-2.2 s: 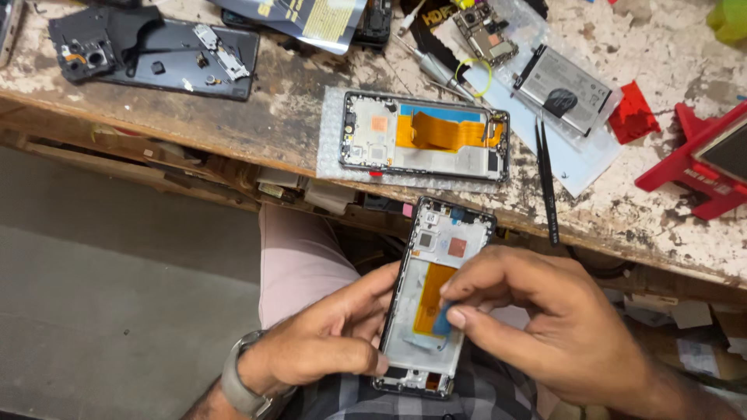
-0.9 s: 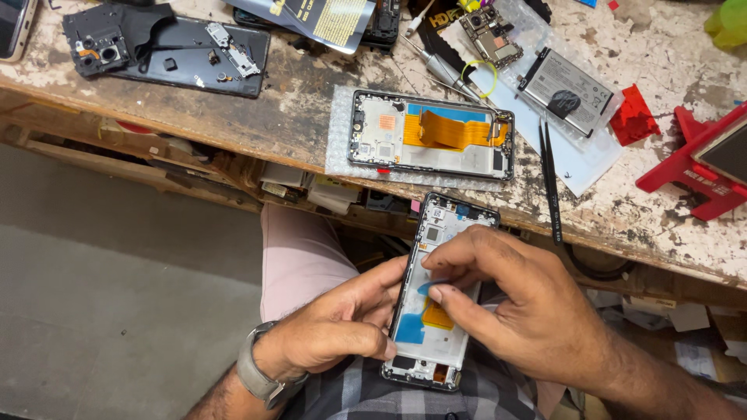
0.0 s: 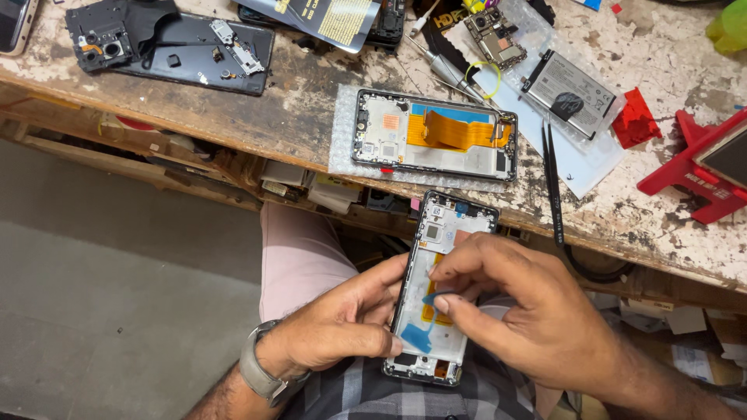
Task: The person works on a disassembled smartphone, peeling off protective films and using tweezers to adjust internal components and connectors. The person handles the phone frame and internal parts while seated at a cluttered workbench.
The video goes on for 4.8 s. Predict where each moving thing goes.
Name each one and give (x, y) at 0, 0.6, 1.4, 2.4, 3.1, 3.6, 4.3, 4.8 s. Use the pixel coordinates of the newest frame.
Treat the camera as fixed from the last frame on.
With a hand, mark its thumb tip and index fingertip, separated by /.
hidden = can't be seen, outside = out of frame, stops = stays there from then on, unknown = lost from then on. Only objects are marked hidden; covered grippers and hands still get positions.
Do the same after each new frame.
phone frame with flat orange patch: (441, 288) (440, 287) (436, 276) (433, 298) (446, 306) (450, 312) (444, 312) (440, 309)
blue adhesive film strip: (424, 317) (424, 315) (432, 314) (437, 318) (435, 327) (430, 326) (423, 324) (418, 323)
left hand: (391, 348)/(437, 262) (399, 344)/(434, 258) (399, 332)/(424, 244) (374, 352)/(415, 261) (387, 367)/(427, 276) (388, 364)/(425, 281) (386, 363)/(424, 278) (387, 360)/(420, 277)
right hand: (448, 309)/(438, 274) (445, 305)/(441, 276) (440, 339)/(432, 271) (439, 334)/(438, 303) (431, 336)/(449, 309) (426, 332)/(442, 308) (420, 330)/(440, 309) (420, 329)/(435, 304)

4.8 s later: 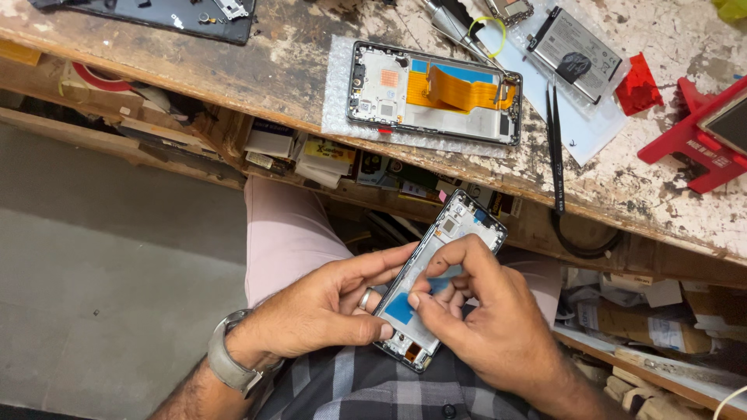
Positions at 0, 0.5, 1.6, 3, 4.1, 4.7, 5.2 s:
phone frame with flat orange patch: (439, 281) (438, 281) (440, 281) (446, 276) (452, 277) (446, 272) (437, 261)
blue adhesive film strip: (416, 295) (415, 293) (416, 290) (422, 285) (442, 275) (439, 268) (395, 273)
left hand: (384, 333)/(417, 248) (386, 334)/(418, 250) (388, 333)/(419, 249) (391, 336)/(423, 249) (399, 340)/(424, 253) (396, 333)/(417, 246) (358, 286)/(382, 251)
right hand: (417, 302)/(433, 276) (417, 299)/(436, 276) (416, 302)/(438, 283) (453, 302)/(470, 255) (464, 245)/(502, 170) (435, 266)/(501, 161) (493, 242)/(557, 163)

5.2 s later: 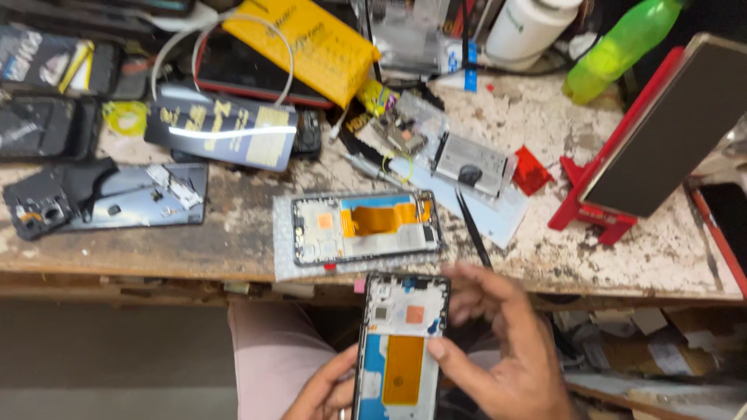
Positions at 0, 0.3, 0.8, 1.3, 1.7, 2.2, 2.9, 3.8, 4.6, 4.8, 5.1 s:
phone frame with flat orange patch: (400, 362) (373, 356) (321, 333) (279, 260) (292, 229) (300, 235) (297, 235) (303, 235) (308, 239) (303, 235) (310, 236)
blue adhesive film strip: (372, 376) (349, 365) (289, 344) (257, 270) (268, 237) (277, 243) (275, 245) (280, 246) (284, 253) (279, 249) (285, 252)
left hand: (339, 399)/(358, 355) (339, 368)/(344, 348) (286, 340)/(286, 317) (268, 286)/(266, 228) (280, 244)/(275, 191) (289, 251)/(284, 204) (285, 252)/(284, 202) (290, 258)/(290, 207) (294, 265)/(290, 214) (290, 259)/(288, 209) (294, 262)/(293, 214)
right hand: (435, 341)/(464, 266) (406, 347)/(411, 281) (397, 205)/(377, 193) (360, 205)/(345, 196) (362, 214)/(341, 199) (366, 214)/(348, 203) (376, 215)/(353, 199) (379, 215)/(358, 194) (375, 221)/(350, 198) (374, 225)/(351, 204) (388, 220)/(358, 207)

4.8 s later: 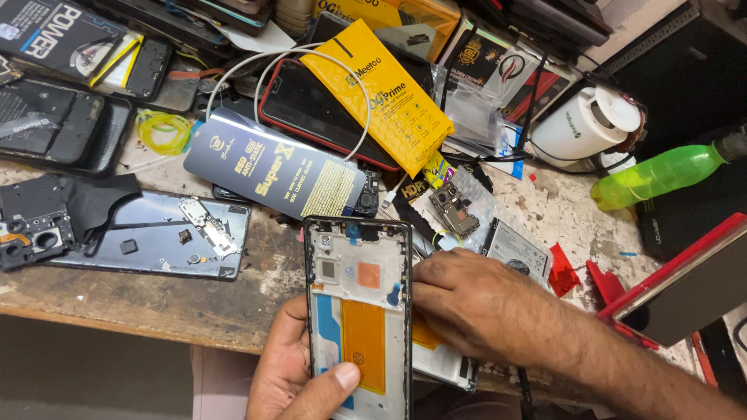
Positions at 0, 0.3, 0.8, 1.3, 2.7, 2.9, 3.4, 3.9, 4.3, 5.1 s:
right hand: (428, 322)/(407, 294) (442, 318)/(412, 297) (444, 320)/(407, 300) (429, 312)/(416, 294) (431, 316)/(416, 296) (432, 315)/(412, 300) (431, 320)/(411, 307) (430, 318)/(410, 306) (432, 318)/(414, 299) (419, 312)/(412, 294)

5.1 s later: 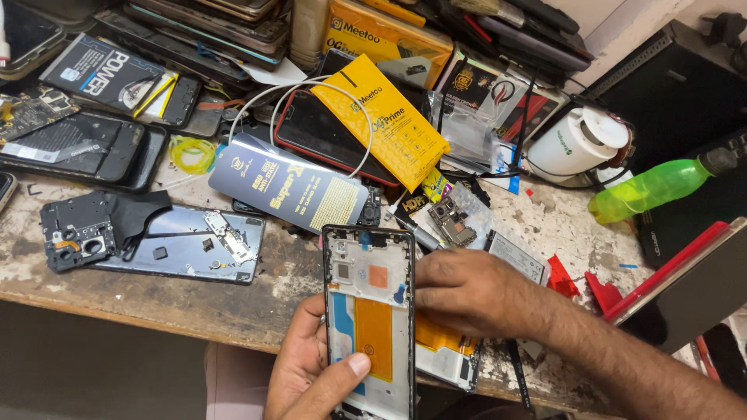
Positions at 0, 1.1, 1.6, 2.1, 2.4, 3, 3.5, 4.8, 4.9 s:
right hand: (420, 314)/(413, 295) (431, 313)/(406, 303) (426, 311)/(418, 296) (430, 314)/(413, 302) (435, 307)/(419, 297) (430, 309)/(415, 295) (435, 306)/(413, 299) (420, 308)/(404, 297) (421, 307)/(403, 298)

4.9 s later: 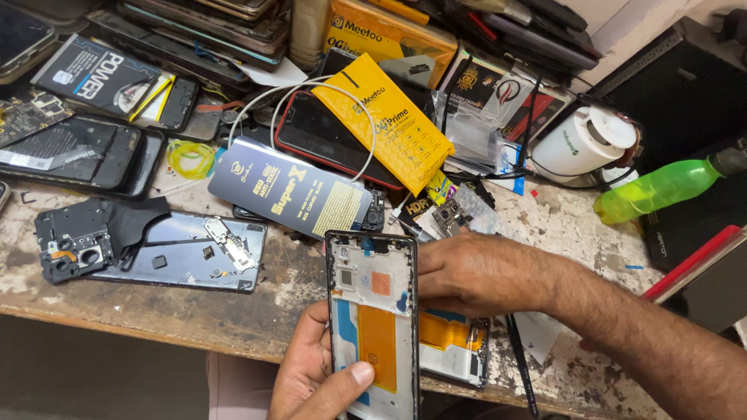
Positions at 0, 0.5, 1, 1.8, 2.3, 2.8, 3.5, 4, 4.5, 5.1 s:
phone frame with flat orange patch: (373, 337) (374, 335) (380, 338) (377, 335) (377, 336) (325, 332) (325, 344) (419, 333) (444, 346) (440, 356)
phone frame with long orange flex cable: (426, 336) (426, 336) (426, 336) (426, 336) (426, 336) (417, 327) (473, 310) (574, 319) (572, 390) outside
blue adhesive film strip: (348, 349) (348, 348) (350, 351) (348, 348) (349, 348) (304, 349) (294, 354) (400, 319) (430, 327) (422, 339)
left hand: (360, 365)/(354, 300) (360, 362)/(356, 299) (363, 365)/(358, 300) (361, 366)/(358, 297) (362, 367)/(358, 299) (323, 364)/(302, 300) (316, 372)/(291, 310) (411, 345)/(417, 279) (429, 345)/(436, 281) outside
right hand: (428, 310)/(410, 301) (431, 307)/(409, 298) (431, 310)/(416, 300) (437, 308)/(427, 299) (431, 309)/(438, 295) (439, 385)/(435, 291) (494, 372)/(516, 285) (587, 384)/(654, 303) outside/(684, 392) outside

